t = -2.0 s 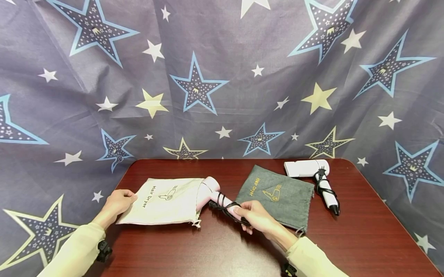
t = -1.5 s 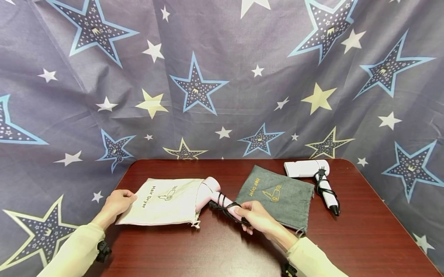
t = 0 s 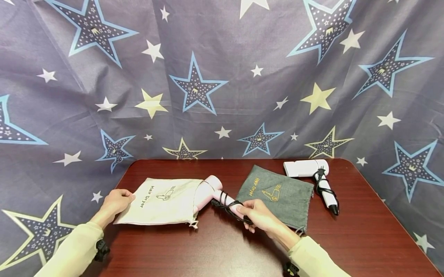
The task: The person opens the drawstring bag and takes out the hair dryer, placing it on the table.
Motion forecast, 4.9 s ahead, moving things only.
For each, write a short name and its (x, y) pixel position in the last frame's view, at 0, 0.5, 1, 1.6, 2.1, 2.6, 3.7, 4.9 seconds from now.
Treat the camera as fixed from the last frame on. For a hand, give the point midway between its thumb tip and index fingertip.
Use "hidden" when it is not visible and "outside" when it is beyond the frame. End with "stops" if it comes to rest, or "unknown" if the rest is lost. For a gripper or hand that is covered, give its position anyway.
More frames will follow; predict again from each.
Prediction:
pink hair dryer with black cord: (215, 193) (216, 193) (217, 192) (217, 192) (217, 191) (217, 189) (217, 186) (216, 181)
left hand: (129, 196) (128, 196) (126, 197) (124, 198) (139, 197) (155, 204) stops
right hand: (230, 210) (231, 210) (232, 209) (233, 209) (233, 208) (233, 207) (233, 204) (229, 199)

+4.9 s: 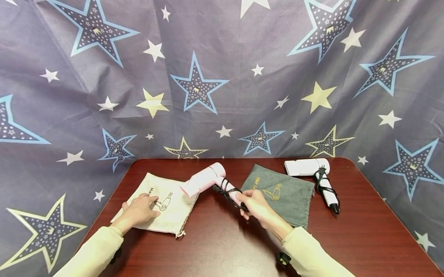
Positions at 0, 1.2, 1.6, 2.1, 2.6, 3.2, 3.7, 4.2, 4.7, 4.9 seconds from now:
right hand: (230, 198) (225, 191) (224, 190) (222, 187) (221, 187) (218, 188) (216, 197) (214, 200) stops

